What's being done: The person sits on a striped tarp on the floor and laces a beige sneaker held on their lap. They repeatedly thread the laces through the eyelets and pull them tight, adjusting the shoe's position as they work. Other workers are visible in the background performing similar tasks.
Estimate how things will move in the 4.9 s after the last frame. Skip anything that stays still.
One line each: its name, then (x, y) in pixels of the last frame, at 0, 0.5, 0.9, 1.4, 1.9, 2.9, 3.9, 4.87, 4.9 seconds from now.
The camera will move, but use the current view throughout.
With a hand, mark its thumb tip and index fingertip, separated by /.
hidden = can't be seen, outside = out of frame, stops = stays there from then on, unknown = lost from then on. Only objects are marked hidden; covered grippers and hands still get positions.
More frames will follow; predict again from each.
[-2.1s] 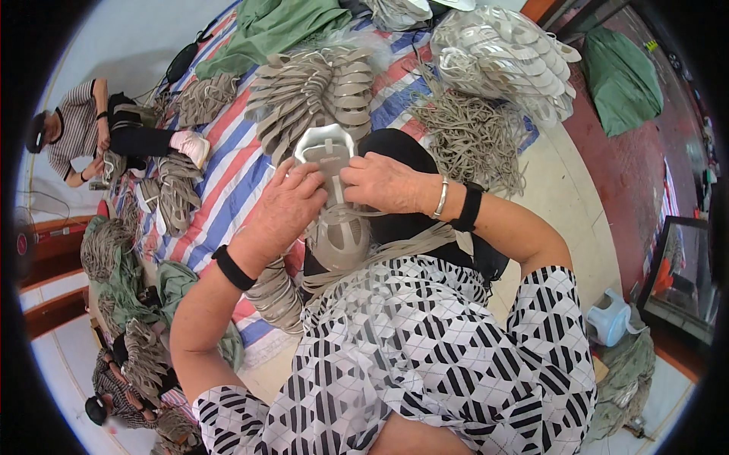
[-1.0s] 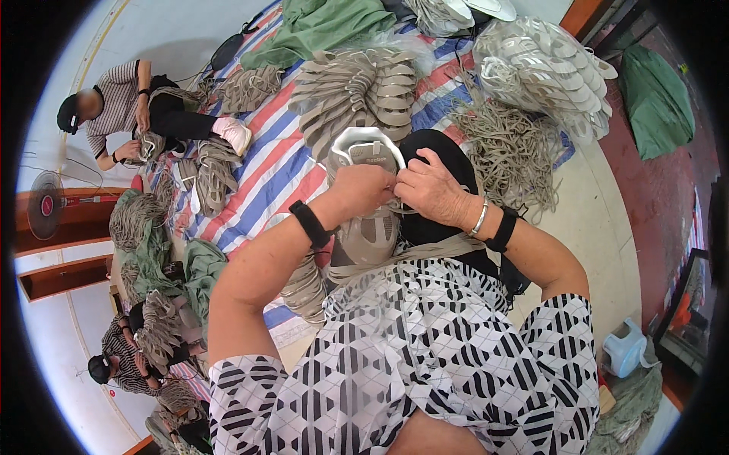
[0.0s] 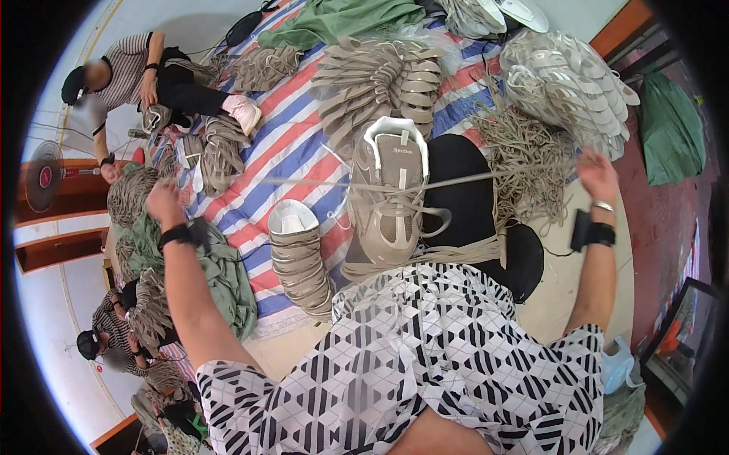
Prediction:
beige sneaker with white collar: (391, 191) (401, 186) (403, 186) (404, 186) (403, 186) (407, 182) (401, 185) stops
beige shoelace: (391, 191) (402, 188) (402, 191) (410, 190) (410, 188) (414, 183) (404, 188) stops
left hand: (162, 185)/(169, 178) (346, 181)/(351, 170) (354, 191)/(357, 193) (393, 203)/(393, 192) (386, 205)/(380, 195) (385, 185)/(378, 177) (317, 128)/(314, 119) (266, 149)/(263, 143) (262, 148)/(259, 142)
right hand: (591, 153)/(584, 149) (459, 164)/(454, 176) (446, 172)/(447, 189) (455, 151)/(448, 168) (460, 147)/(451, 161) (552, 150)/(545, 150) (443, 191)/(442, 186) (451, 191)/(461, 195) (451, 198)/(461, 202)

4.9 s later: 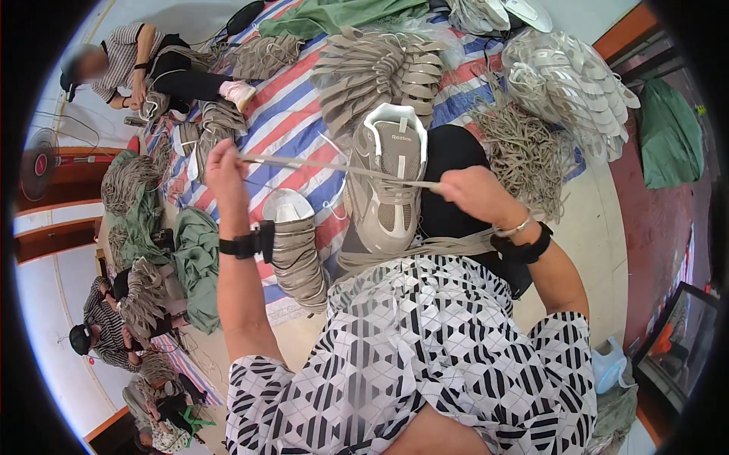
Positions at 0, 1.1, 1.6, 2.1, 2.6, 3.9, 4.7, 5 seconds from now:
beige sneaker with white collar: (388, 180) (389, 180) (389, 181) (390, 180) (391, 180) (369, 194) (391, 182) (390, 182)
beige shoelace: (388, 180) (395, 192) (397, 191) (396, 192) (399, 191) (390, 193) (403, 183) (409, 185)
left hand: (234, 149)/(230, 142) (371, 175)/(365, 182) (360, 174)/(370, 170) (373, 183)/(371, 191) (374, 183)/(371, 177) (400, 153)/(406, 140) (340, 164)/(350, 157) (398, 188)/(389, 178)
right hand: (443, 191)/(452, 195) (432, 185)/(436, 186) (425, 183)/(430, 180) (425, 186)/(425, 189) (429, 177)/(427, 169) (460, 103)/(443, 130) (569, 139)/(564, 141) (430, 151)/(433, 163)

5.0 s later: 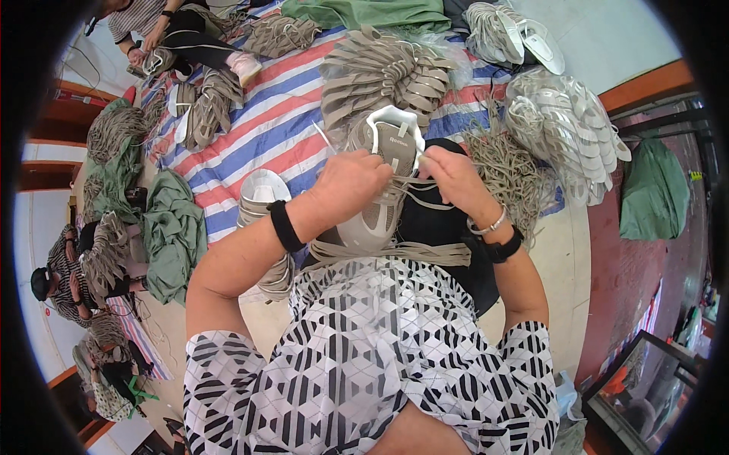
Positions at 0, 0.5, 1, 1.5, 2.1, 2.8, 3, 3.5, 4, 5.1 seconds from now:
beige shoelace: (398, 188) (398, 182) (390, 182) (387, 177) (373, 185) (385, 184) stops
left hand: (386, 188)/(380, 177) (378, 169)/(364, 178) (355, 178)/(344, 171) (230, 81)/(231, 87) (242, 164)/(242, 168) (359, 171)/(357, 183) (360, 168)/(359, 181) (370, 176)/(368, 164) (363, 174)/(363, 163) (376, 160)/(374, 155)
right hand: (425, 159)/(424, 172) (483, 159)/(477, 161) (446, 196)/(437, 198) (427, 185)/(414, 188) (484, 205)/(481, 207) (417, 183)/(420, 185) (419, 177)/(423, 177) (417, 185)/(419, 175) (414, 181)/(416, 177) (435, 154)/(426, 150)

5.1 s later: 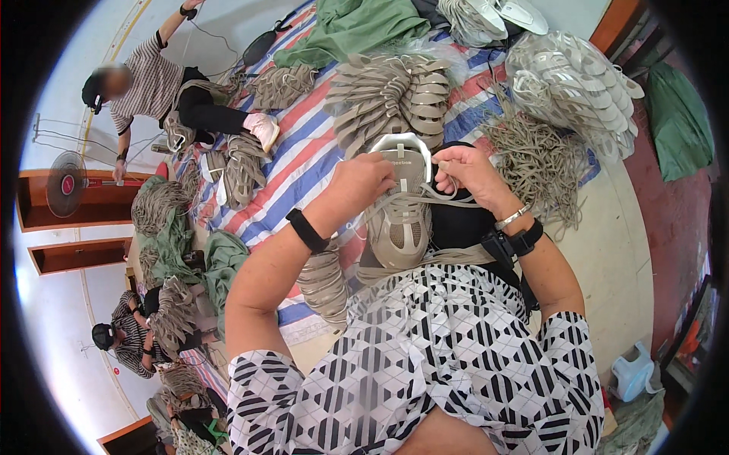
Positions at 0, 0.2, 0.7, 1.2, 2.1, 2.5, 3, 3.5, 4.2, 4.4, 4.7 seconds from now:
left hand: (390, 184)/(386, 179) (391, 183)/(386, 179) (400, 184)/(398, 179) (396, 181)/(399, 177) (420, 182)/(415, 178) (406, 189)/(414, 188) (412, 191)/(417, 186) (413, 175)/(415, 161) (387, 187)/(383, 186) (387, 186)/(383, 185) (396, 189)/(389, 186)
right hand: (441, 161)/(433, 160) (438, 164)/(433, 163) (446, 158)/(437, 153) (457, 153)/(451, 153) (437, 143)/(439, 144) (420, 159)/(420, 155) (415, 168)/(417, 163) (422, 175)/(422, 171) (425, 183)/(425, 178) (415, 184)/(415, 179) (418, 182)/(417, 179)

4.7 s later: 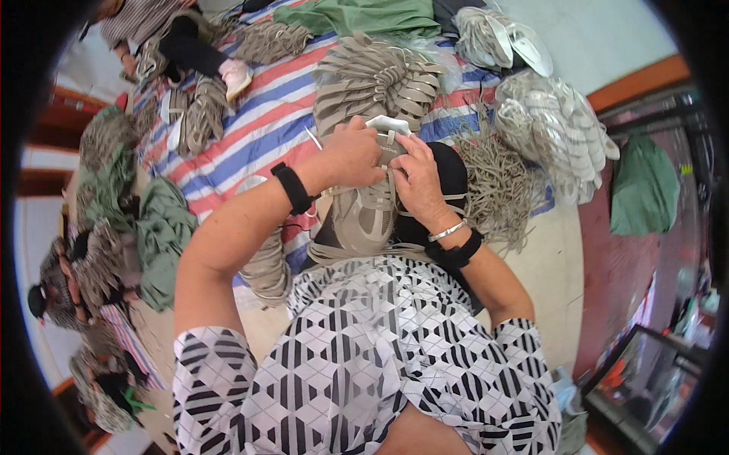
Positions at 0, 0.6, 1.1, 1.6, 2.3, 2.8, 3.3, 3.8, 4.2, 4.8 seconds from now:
beige shoelace: (376, 196) (386, 184) (381, 179) (381, 180) (382, 178) (390, 177) (383, 180) stops
left hand: (372, 172)/(366, 167) (386, 185)/(377, 202) (261, 97)/(276, 88) (223, 133)/(237, 133) (343, 170)/(343, 161) (363, 162)/(362, 150) (346, 178)/(342, 173) (328, 127)/(326, 124) (237, 113)/(240, 102) (372, 165)/(384, 146)
right hand: (396, 171)/(397, 168) (402, 175)/(417, 181) (483, 138)/(477, 172) (553, 190)/(548, 200) (415, 178)/(414, 177) (443, 182)/(446, 185) (447, 182)/(449, 178) (403, 205)/(405, 201) (427, 165)/(426, 162) (438, 202)/(439, 201)

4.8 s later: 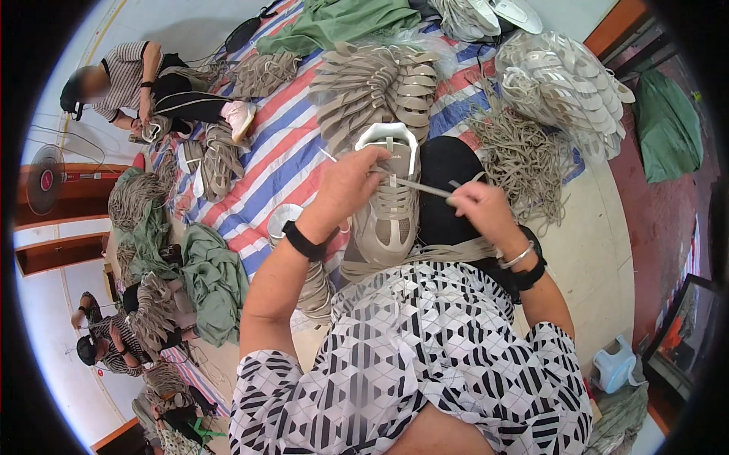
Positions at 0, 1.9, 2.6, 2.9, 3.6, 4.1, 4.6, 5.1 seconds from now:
beige shoelace: (395, 188) (393, 191) (415, 185) (423, 187) (391, 188) (389, 190) (397, 176) (429, 161)
left hand: (381, 177)/(387, 155) (375, 180)/(374, 165) (404, 187)/(406, 183) (418, 192)/(410, 186) (359, 182)/(363, 170) (372, 186)/(365, 177) (385, 178)/(375, 175) (366, 177)/(362, 171)
right hand: (456, 198)/(457, 196) (424, 174)/(418, 170) (448, 89)/(440, 96) (429, 141)/(429, 148) (496, 106)/(496, 109) (397, 142)/(400, 139) (455, 150)/(455, 163) (653, 120)/(656, 124)

